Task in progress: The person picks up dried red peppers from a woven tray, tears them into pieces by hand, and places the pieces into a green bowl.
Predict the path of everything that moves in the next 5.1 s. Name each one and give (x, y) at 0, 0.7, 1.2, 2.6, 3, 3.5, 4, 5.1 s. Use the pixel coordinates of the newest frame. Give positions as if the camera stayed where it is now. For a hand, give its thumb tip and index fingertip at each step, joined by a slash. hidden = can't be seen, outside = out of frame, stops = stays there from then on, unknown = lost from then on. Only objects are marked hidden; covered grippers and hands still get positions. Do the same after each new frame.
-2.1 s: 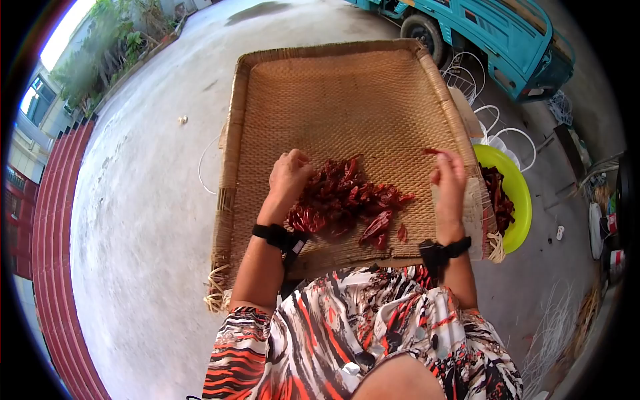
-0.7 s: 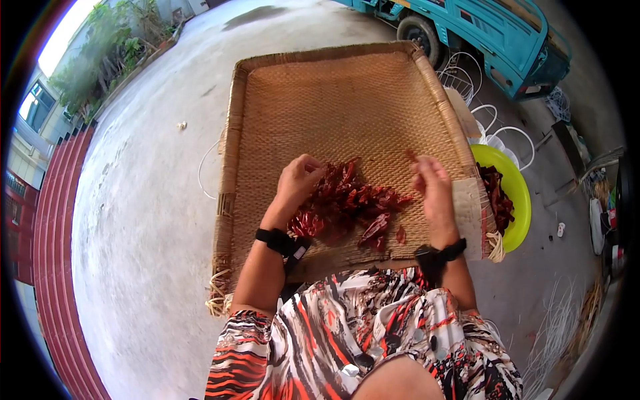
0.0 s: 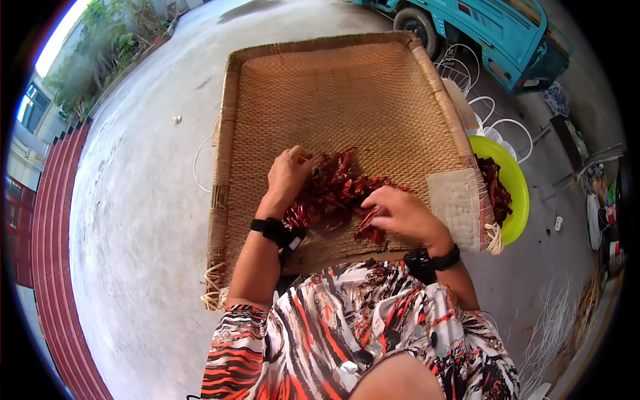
large dried red pepper: (370, 217) (480, 156) hidden hidden hidden hidden hidden hidden
short wide dried red pepper: (374, 235) (374, 235) (374, 235) (374, 235) (374, 235) (395, 197) (414, 159) hidden
left hand: (309, 163)/(305, 158) (331, 158)/(332, 152) (329, 160)/(333, 156) (361, 185)/(362, 186) (364, 232)/(373, 214) (367, 204)/(367, 197) (351, 185)/(350, 184) (338, 179)/(333, 172)
right hand: (374, 219)/(370, 204) (486, 155)/(493, 152) (537, 148)/(530, 146) (369, 200)/(362, 201) (479, 164)/(471, 161) (394, 172)/(388, 172) (423, 159)/(422, 155) (337, 214)/(334, 206)

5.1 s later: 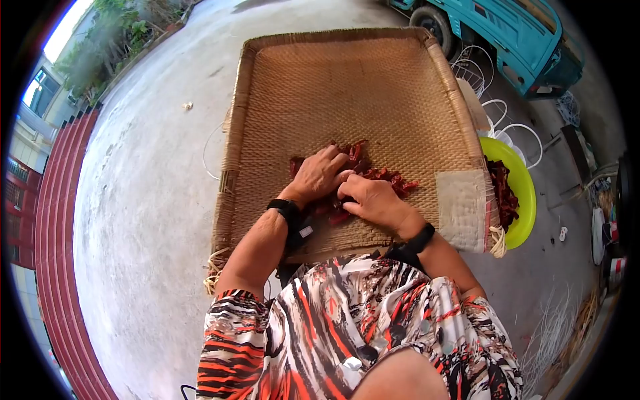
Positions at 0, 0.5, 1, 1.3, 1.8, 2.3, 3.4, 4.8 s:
dark dried red pepper: hidden (423, 157) (514, 168) hidden hidden hidden hidden hidden
left hand: (349, 171)/(344, 163) (305, 146)/(299, 144) (298, 158)/(293, 152) (332, 157)/(329, 158) (358, 171)/(354, 175) (338, 164)/(335, 159) (354, 173)/(352, 177) (325, 164)/(322, 166)
right hand: (346, 205)/(344, 197) (435, 145)/(433, 141) (519, 167)/(519, 163) (504, 166)/(509, 163) (366, 177)/(364, 168) (429, 149)/(427, 143) (366, 178)/(366, 165) (427, 154)/(421, 150)

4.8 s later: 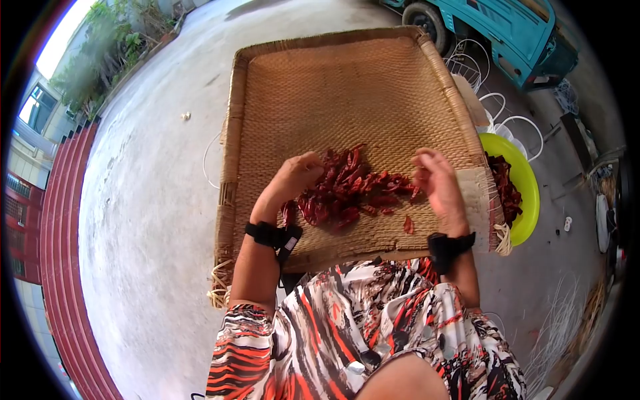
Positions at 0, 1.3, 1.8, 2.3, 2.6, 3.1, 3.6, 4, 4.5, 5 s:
broad dried red pepper: hidden hidden (348, 181) (351, 182) (461, 133) hidden hidden hidden hidden hidden
dried red pepper: hidden hidden hidden hidden hidden hidden (354, 179) (446, 146) hidden hidden
left hand: (323, 171)/(321, 173) (293, 210)/(283, 206) (333, 173)/(325, 168) (348, 166)/(344, 169) (302, 173)/(292, 166) (289, 172)/(286, 164) (345, 184)/(344, 178) (317, 176)/(315, 168) (310, 179)/(305, 175) (342, 181)/(339, 179)
right hand: (425, 156)/(420, 152) (477, 155)/(474, 150) (359, 189)/(357, 180) (354, 192)/(353, 193) (460, 144)/(453, 149) (464, 153)/(457, 150) (362, 180)/(359, 175) (453, 148)/(447, 146) (484, 155)/(477, 152) (351, 185)/(351, 183)

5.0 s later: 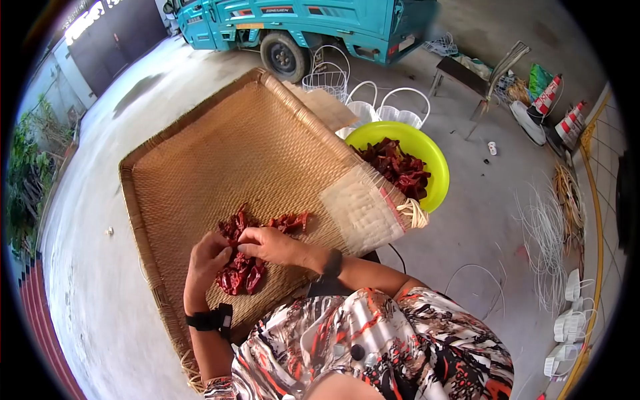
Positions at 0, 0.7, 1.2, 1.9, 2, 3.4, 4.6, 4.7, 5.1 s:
dried red pepper: (234, 244) (243, 240) (345, 149) hidden hidden hidden hidden hidden hidden
slender dried red pepper: hidden hidden hidden (306, 166) (351, 143) hidden hidden hidden hidden
left hand: (230, 249)/(226, 249) (234, 252)/(232, 246) (221, 246)/(220, 243) (217, 251)/(209, 240) (219, 251)/(214, 242) (255, 283)/(244, 275) (224, 255)/(217, 250) (228, 256)/(220, 250) (234, 269)/(230, 254)
right hand: (238, 249)/(241, 246) (250, 230)/(251, 233) (350, 153)/(343, 154) (317, 172)/(311, 173) (357, 150)/(346, 147) (336, 159)/(327, 162) (367, 152)/(358, 152) (362, 155)/(352, 155) (269, 216)/(264, 219)

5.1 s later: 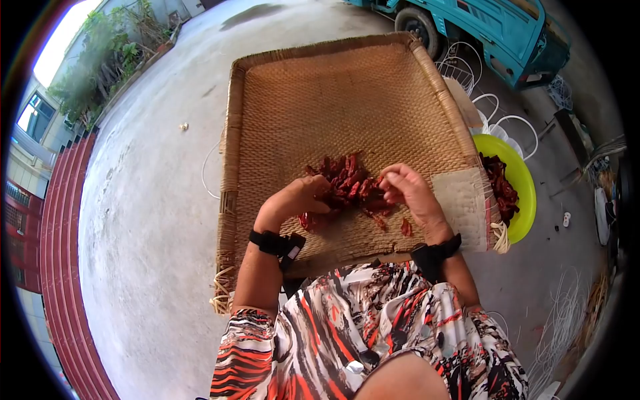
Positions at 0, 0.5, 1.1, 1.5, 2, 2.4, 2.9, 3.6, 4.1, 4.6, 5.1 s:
dried red pepper: hidden (348, 194) (395, 159) hidden hidden hidden hidden hidden hidden hidden hidden
dried red pepper: hidden hidden hidden hidden hidden (348, 207) (357, 192) hidden hidden hidden hidden
left hand: (326, 208)/(328, 192) (339, 194)/(335, 189) (337, 194)/(337, 187) (332, 203)/(334, 189) (334, 199)/(334, 197) (341, 206)/(340, 202) (346, 193)/(347, 189) (332, 201)/(337, 185) (347, 194)/(347, 190) (350, 197)/(347, 191) (318, 178)/(315, 162)
right hand: (391, 174)/(384, 174) (352, 204)/(351, 192) (405, 167)/(398, 171) (496, 167)/(487, 162) (378, 181)/(374, 180) (356, 217)/(352, 203) (364, 196)/(363, 189) (406, 170)/(402, 168) (356, 198)/(356, 188) (362, 193)/(361, 191) (499, 163)/(493, 158)

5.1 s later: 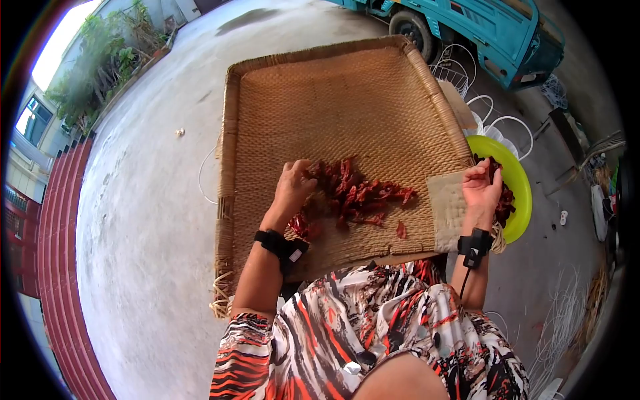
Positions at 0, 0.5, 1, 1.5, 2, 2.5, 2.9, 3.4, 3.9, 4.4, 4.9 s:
dark dried red pepper: hidden hidden (345, 190) (415, 155) hidden hidden hidden hidden hidden hidden hidden
orange-red dried pepper: hidden hidden hidden hidden hidden (351, 189) (351, 191) (413, 157) hidden hidden hidden
left hand: (314, 183)/(311, 167) (326, 178)/(324, 173) (337, 179)/(335, 185) (334, 186)/(332, 185) (339, 206)/(352, 193) (340, 194)/(337, 185) (345, 201)/(346, 191) (342, 187)/(343, 184) (345, 196)/(346, 186) (327, 175)/(326, 169) (310, 184)/(306, 171)
right hand: (493, 164)/(488, 160) (386, 177)/(381, 175) (351, 197)/(350, 193) (419, 162)/(417, 161) (451, 159)/(445, 157) (358, 190)/(357, 182) (357, 190)/(357, 190) (429, 158)/(423, 159) (384, 173)/(380, 172) (382, 174)/(382, 173) (466, 161)/(460, 158)

